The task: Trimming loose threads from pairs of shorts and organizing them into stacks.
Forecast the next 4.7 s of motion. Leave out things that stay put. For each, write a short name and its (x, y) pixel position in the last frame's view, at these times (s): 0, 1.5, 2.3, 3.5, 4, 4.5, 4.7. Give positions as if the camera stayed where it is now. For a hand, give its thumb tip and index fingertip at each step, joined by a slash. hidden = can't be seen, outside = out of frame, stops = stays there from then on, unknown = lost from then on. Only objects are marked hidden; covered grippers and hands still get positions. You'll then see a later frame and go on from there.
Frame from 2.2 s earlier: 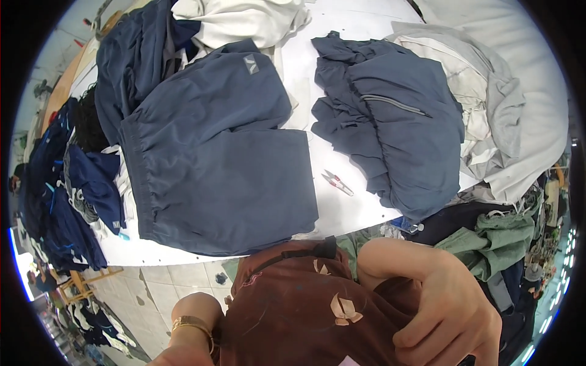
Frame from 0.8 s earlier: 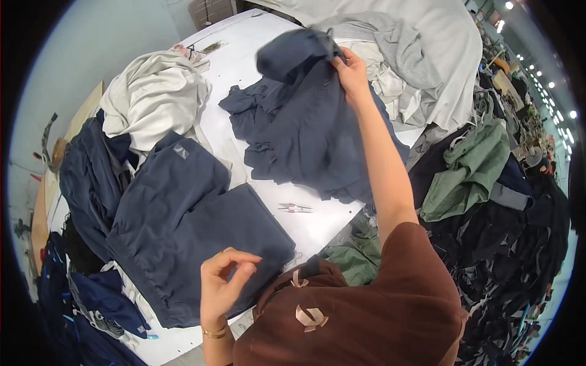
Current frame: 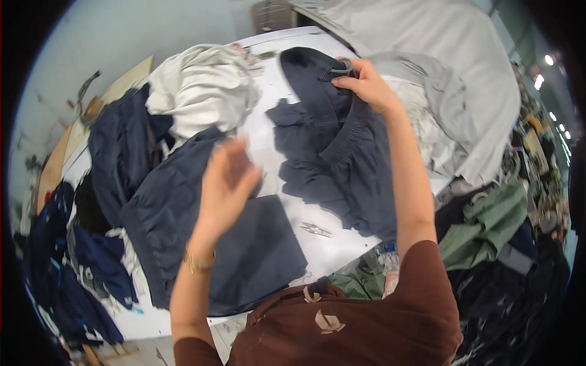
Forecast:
slate blue drawstring shorts: (334, 119) (173, 210) (181, 177) (182, 237) (184, 215) (191, 225) (180, 207)
left hand: (258, 170)/(245, 141) (97, 170)/(96, 165) (94, 179)/(87, 184) (176, 279)/(165, 279) (210, 295)/(201, 295) (195, 266)/(181, 253) (204, 255)/(192, 242)
right hand: (331, 82)/(326, 74) (220, 178)/(230, 166) (235, 50)/(275, 42) (145, 179)/(131, 181) (151, 115)/(141, 109) (145, 172)/(139, 154) (181, 241)/(174, 208)

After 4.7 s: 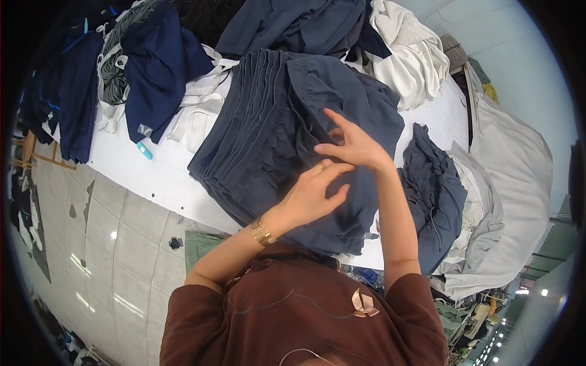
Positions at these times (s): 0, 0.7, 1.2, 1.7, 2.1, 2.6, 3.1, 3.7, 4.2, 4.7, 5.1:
slate blue drawstring shorts: (348, 124) (355, 143) (321, 138) stops
left hand: (343, 187)/(350, 169) (308, 135)/(304, 128) (156, 207)/(146, 203) (256, 217)/(254, 201) (250, 218)/(245, 202) (247, 218)/(236, 193) (247, 212)/(240, 195) (248, 212)/(241, 195) (253, 218)/(247, 194) (257, 213)/(252, 187) (249, 208)/(235, 182)
right hand: (319, 149)/(329, 112) (366, 116)/(356, 93) (276, 170)/(280, 134) (253, 188)/(257, 171) (261, 181)/(265, 171) (275, 183)/(284, 177) (275, 188)/(281, 172) (270, 182)/(277, 169) (269, 183)/(272, 165) (276, 184)/(268, 172) (270, 181)/(274, 172)

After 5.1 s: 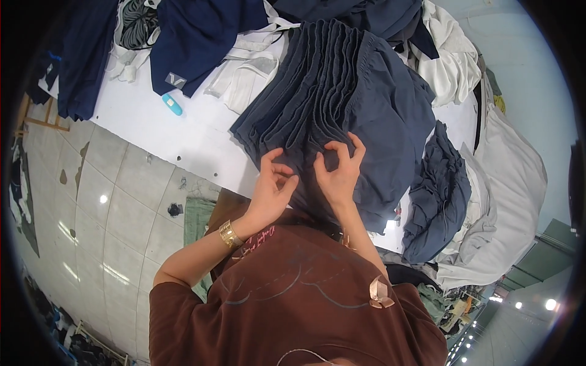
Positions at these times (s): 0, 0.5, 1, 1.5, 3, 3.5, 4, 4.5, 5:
left hand: (295, 180)/(280, 151) (284, 169)/(270, 152) (291, 176)/(275, 147) (303, 179)/(287, 147) (300, 182)/(283, 155) (298, 181)/(279, 155) (295, 180)/(276, 152) (284, 168)/(249, 147) (298, 179)/(270, 150)
right hand: (321, 154)/(329, 146) (317, 148)/(328, 144) (315, 147)/(325, 145) (311, 151)/(322, 143) (280, 133)/(271, 129) (273, 138)/(265, 130) (265, 140)/(259, 128) (262, 130)/(259, 120) (265, 130)/(263, 127)

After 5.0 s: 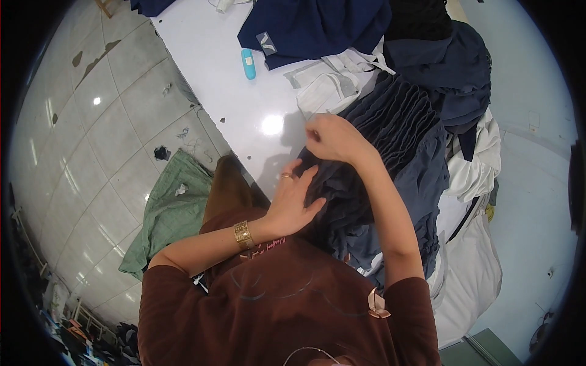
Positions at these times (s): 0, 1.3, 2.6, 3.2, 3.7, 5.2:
slate blue drawstring shorts: (424, 260) (424, 260) (415, 285) (398, 262) (403, 271) (425, 261)
left hand: (320, 201)/(311, 162) (301, 180)/(270, 131) (408, 244)/(415, 236) (408, 260)/(413, 252) (409, 264)/(414, 257) (429, 228)/(440, 224)
right hand: (315, 142)/(314, 138) (421, 206)/(426, 198) (408, 304)/(418, 301) (397, 297)/(398, 298) (407, 304)/(406, 303) (430, 250)/(430, 242)

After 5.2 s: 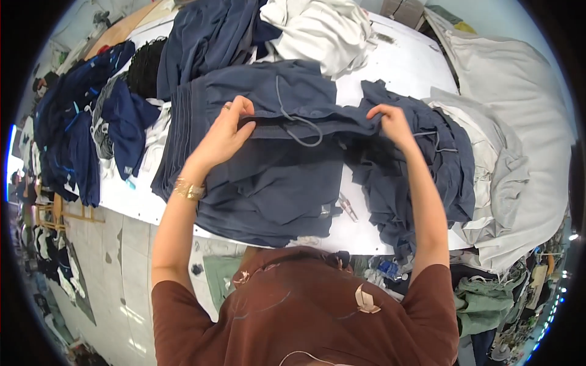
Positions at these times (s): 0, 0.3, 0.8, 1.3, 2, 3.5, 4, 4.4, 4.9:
slate blue drawstring shorts: (302, 142) (292, 155) (293, 156) (291, 155) (288, 155) (266, 155) (274, 147) stops
slate blue drawstring shorts: (435, 165) (435, 165) (435, 165) (435, 165) (435, 165) (435, 165) (435, 165) (416, 167) (495, 156)
left hand: (256, 123)/(253, 107) (243, 145)/(251, 148) (239, 145)/(247, 114) (238, 148)/(251, 107) (247, 152)/(243, 144) (193, 189)/(183, 179) (199, 186)/(182, 172) (206, 172)/(181, 155) (317, 124)/(320, 104)
right hand: (389, 119)/(375, 114) (284, 155)/(292, 148) (394, 76)/(376, 68) (294, 147)/(293, 140) (344, 148)/(341, 142) (216, 93)/(206, 84) (451, 156)/(469, 150) (448, 184)/(454, 185) (540, 99)/(536, 96)

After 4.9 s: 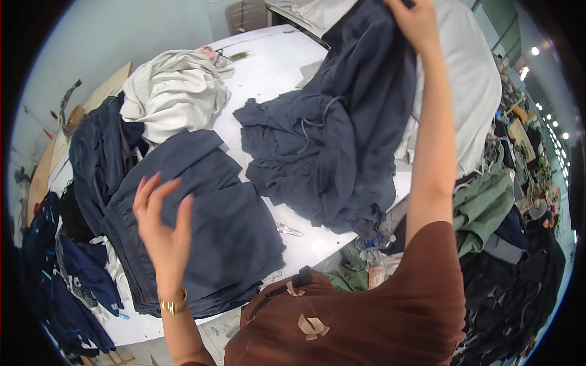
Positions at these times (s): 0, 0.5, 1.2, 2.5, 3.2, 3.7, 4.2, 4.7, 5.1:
slate blue drawstring shorts: (366, 91) (310, 33) (236, 220) (165, 238) (175, 228) stops
slate blue drawstring shorts: hidden (316, 139) (316, 139) (316, 139) (315, 177) (274, 128) (254, 194) (257, 196) (263, 193)
left hand: (185, 201)/(174, 185) (229, 65)/(205, 64) (200, 273)/(182, 236) (149, 297)/(141, 295) (141, 286)/(128, 285) (183, 197)/(163, 177) (225, 205)/(215, 199) (239, 183)/(226, 186) (239, 186)/(226, 181)

